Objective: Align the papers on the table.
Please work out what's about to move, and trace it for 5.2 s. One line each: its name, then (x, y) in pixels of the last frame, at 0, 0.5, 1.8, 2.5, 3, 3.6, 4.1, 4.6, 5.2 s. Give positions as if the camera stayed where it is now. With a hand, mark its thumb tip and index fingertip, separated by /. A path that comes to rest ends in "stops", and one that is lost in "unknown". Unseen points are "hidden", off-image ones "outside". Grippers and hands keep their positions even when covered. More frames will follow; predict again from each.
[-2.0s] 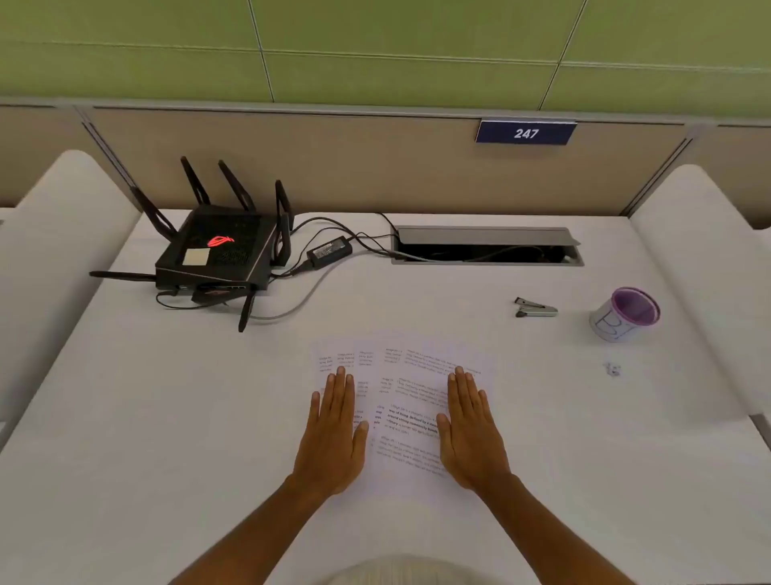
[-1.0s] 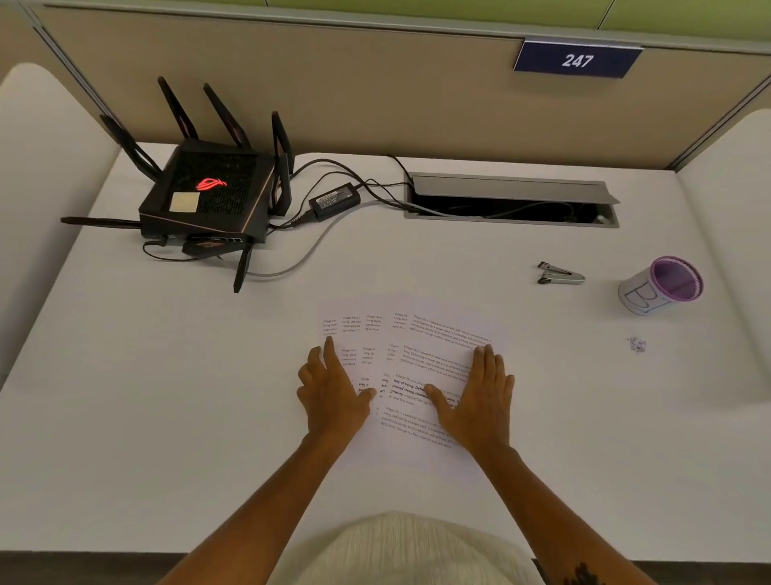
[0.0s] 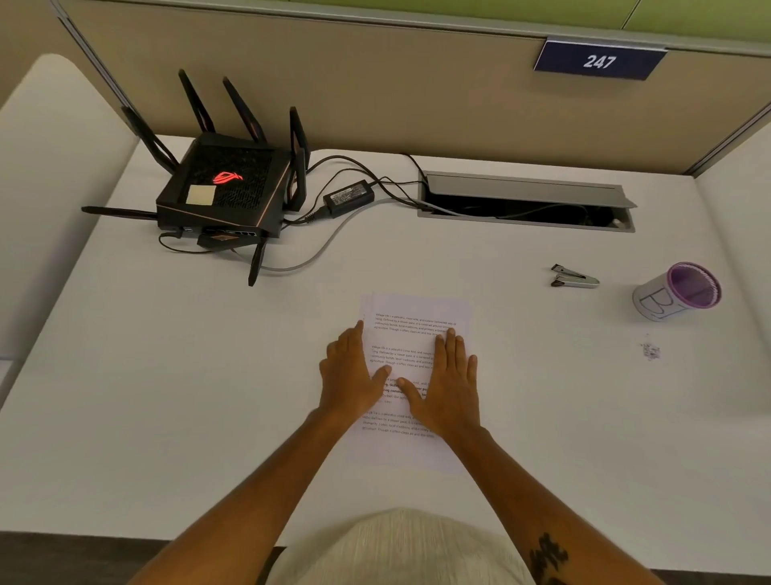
stack of printed papers: (412, 376) (413, 379) (421, 359) (438, 334) (440, 332) (389, 320) (417, 357) (422, 373) (435, 337)
left hand: (392, 364)/(359, 322) (387, 349)/(368, 293) (389, 343)/(383, 324) (403, 332)/(376, 304) (396, 339)/(391, 326) (374, 345)/(364, 326) (332, 333)/(337, 332) (363, 351)/(358, 342) (378, 349)/(362, 333)
right hand: (399, 377)/(443, 337) (401, 378)/(443, 336) (456, 354)/(461, 336) (466, 338)/(480, 316) (465, 341)/(474, 319) (451, 366)/(454, 348) (484, 357)/(486, 340) (485, 369)/(490, 354) (497, 348)/(505, 336)

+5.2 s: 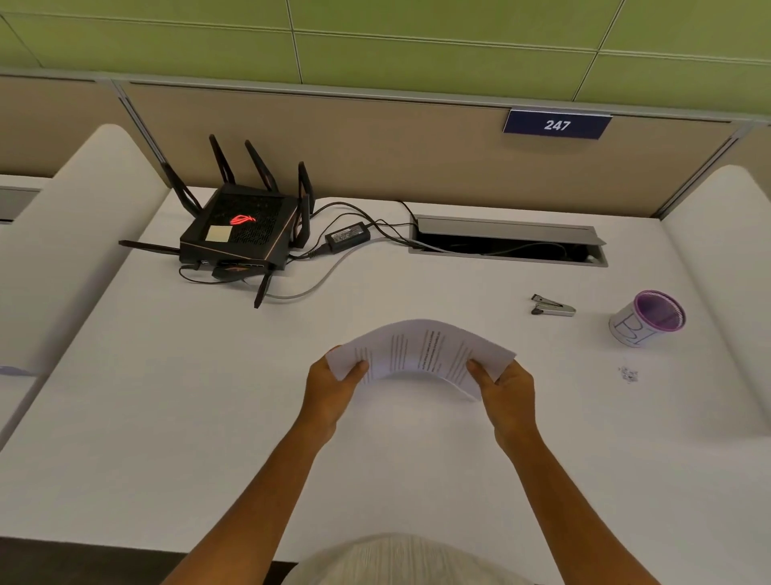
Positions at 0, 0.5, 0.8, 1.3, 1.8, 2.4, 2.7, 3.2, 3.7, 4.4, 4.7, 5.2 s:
stack of printed papers: (417, 351) (417, 358) (399, 360) (401, 356) (415, 354) (430, 348) (429, 344) (396, 342) (384, 350) (410, 362) (415, 369) (423, 375)
left hand: (366, 361)/(352, 348) (362, 364)/(355, 356) (346, 367)/(340, 356) (373, 386)/(359, 369) (373, 352)/(362, 333) (394, 351)/(385, 333) (395, 354)/(384, 334) (368, 358)/(363, 347) (370, 377)/(360, 357) (341, 365)/(337, 354) (349, 379)/(343, 365) (361, 383)/(352, 370)
right hand: (474, 362)/(481, 351) (473, 363)/(477, 352) (486, 347)/(475, 342) (429, 366)/(434, 346) (455, 358)/(452, 338) (466, 356)/(466, 339) (467, 355)/(467, 339) (469, 373)/(468, 363) (447, 386)/(452, 373) (483, 367)/(483, 354) (480, 385)/(483, 374) (492, 376)/(491, 365)

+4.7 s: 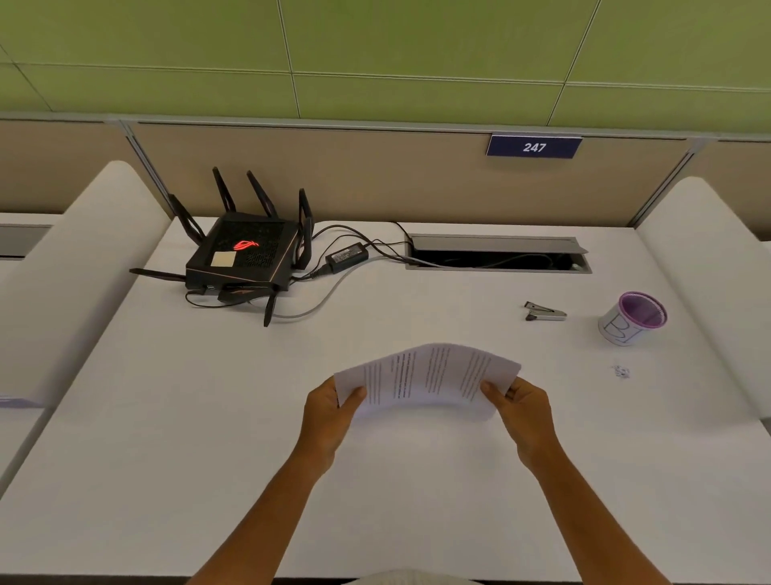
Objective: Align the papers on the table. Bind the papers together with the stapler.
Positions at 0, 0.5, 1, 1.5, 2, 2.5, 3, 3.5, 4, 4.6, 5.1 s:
stack of printed papers: (423, 374) (431, 379) (453, 391) (469, 419) (463, 427) (431, 418) (416, 418) (413, 425) (407, 435) (405, 444) (405, 450)
small silver stapler: (545, 312) (545, 312) (545, 312) (545, 312) (545, 312) (545, 312) (540, 311) (523, 314) (445, 326) (427, 349) (422, 354)
left hand: (361, 387)/(355, 374) (372, 391)/(363, 379) (384, 423)/(377, 406) (418, 378)/(423, 370) (431, 348)/(437, 355) (406, 346)/(412, 348) (397, 346)/(402, 350) (397, 347)/(403, 354) (401, 350)/(405, 360) (406, 360)/(409, 365) (402, 362)/(407, 366)
right hand: (485, 385)/(487, 375) (496, 377)/(494, 367) (490, 338)/(487, 332) (475, 356)/(473, 354) (469, 361)/(469, 361) (515, 329)/(520, 314) (530, 325)/(533, 305) (509, 318)/(511, 304) (437, 337)/(433, 324) (417, 362)/(410, 346) (413, 363)/(408, 350)

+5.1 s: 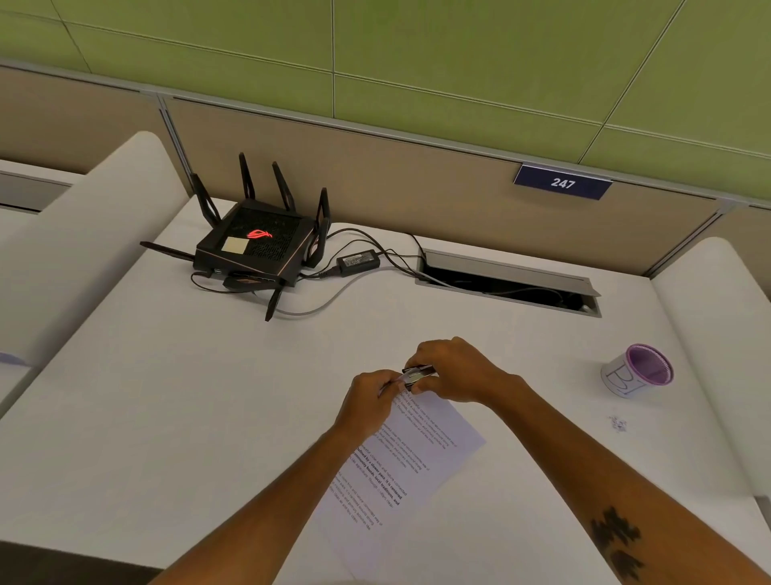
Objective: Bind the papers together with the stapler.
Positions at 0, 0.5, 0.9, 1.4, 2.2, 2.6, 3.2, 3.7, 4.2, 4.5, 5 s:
stack of printed papers: (388, 472) (387, 472) (384, 472) (388, 473) (390, 466) (397, 451) (427, 404) (427, 393) (425, 370) (414, 411) (405, 405)
small silver stapler: (420, 375) (419, 376) (418, 378) (414, 380) (438, 345) (437, 378) (448, 385) (486, 375) (481, 383) (487, 388) (487, 402)
left hand: (399, 380)/(403, 385) (399, 379)/(402, 385) (414, 388)/(411, 375) (414, 388)/(410, 387) (403, 378)/(399, 369) (392, 359)/(393, 356) (414, 361)/(419, 344) (442, 380)/(425, 339) (452, 387)/(427, 330) (406, 361)/(405, 330) (380, 356)/(386, 334)
right hand: (410, 384)/(406, 369) (409, 383)/(406, 371) (409, 379)/(406, 371) (419, 379)/(411, 379) (432, 361)/(427, 333) (422, 383)/(428, 384) (427, 378)/(422, 372) (449, 361)/(445, 366) (454, 358)/(429, 372) (450, 370)/(446, 361) (451, 395)/(454, 391)

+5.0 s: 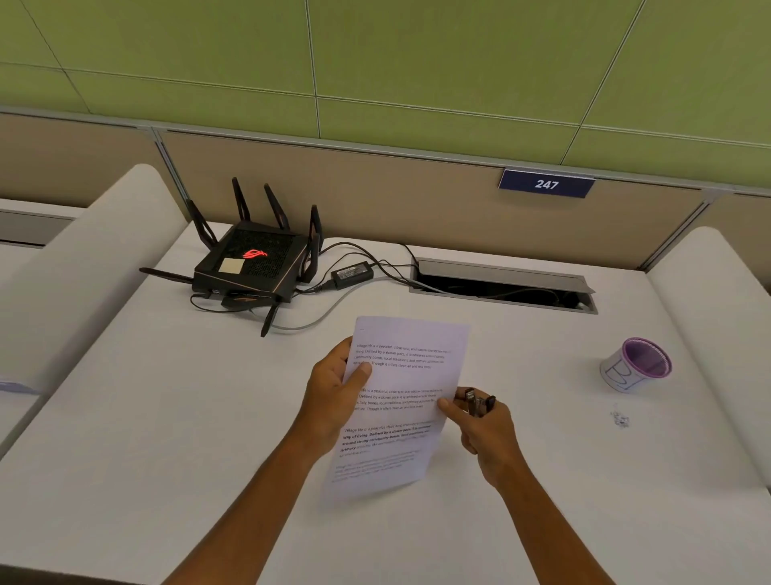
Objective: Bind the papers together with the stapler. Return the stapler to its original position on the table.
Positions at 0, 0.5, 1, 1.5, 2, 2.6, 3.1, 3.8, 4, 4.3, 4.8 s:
stack of printed papers: (395, 410) (401, 384) (389, 353) (383, 338) stops
small silver stapler: (477, 403) (482, 382) (447, 343) (436, 328) (434, 329) (467, 329) (519, 334) (529, 324) (532, 324) stops
left hand: (368, 363)/(373, 341) (359, 379)/(357, 360) (355, 342)/(356, 331) (353, 328)/(350, 318) (354, 331)/(345, 314) (391, 341)/(367, 309) (450, 374)/(423, 340) (482, 395)/(454, 360) (487, 397)/(460, 361) (506, 407)/(477, 368) (560, 440)/(526, 395)
right hand: (443, 398)/(447, 394) (449, 379)/(454, 378) (425, 343)/(434, 345) (417, 329)/(426, 331) (420, 331)/(429, 329) (459, 334)/(465, 323) (517, 344)/(516, 330) (530, 331)/(526, 317) (528, 336)/(534, 313) (539, 371)/(549, 344) (606, 431)/(619, 405)

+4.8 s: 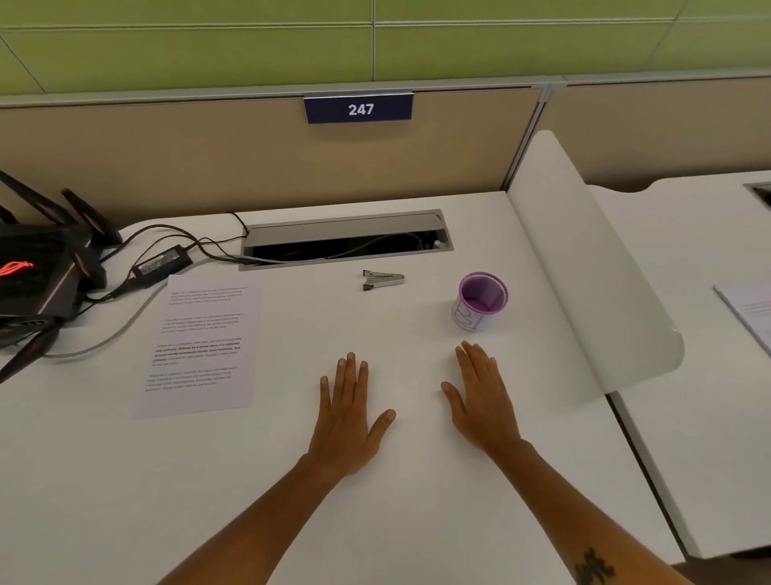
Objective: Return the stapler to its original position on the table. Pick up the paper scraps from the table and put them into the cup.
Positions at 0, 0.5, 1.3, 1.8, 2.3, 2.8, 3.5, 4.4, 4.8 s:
small pile of paper scraps: (465, 362) (465, 362) (465, 362) (460, 362) (469, 360) (477, 357) (491, 289) hidden hidden
right hand: (448, 383)/(462, 350) (476, 370)/(484, 340) (447, 384)/(477, 352) (461, 378)/(451, 360) (471, 382)/(461, 375) (478, 358)/(475, 353) (496, 288)/(493, 286) (500, 286)/(497, 282) (484, 371)/(486, 358)

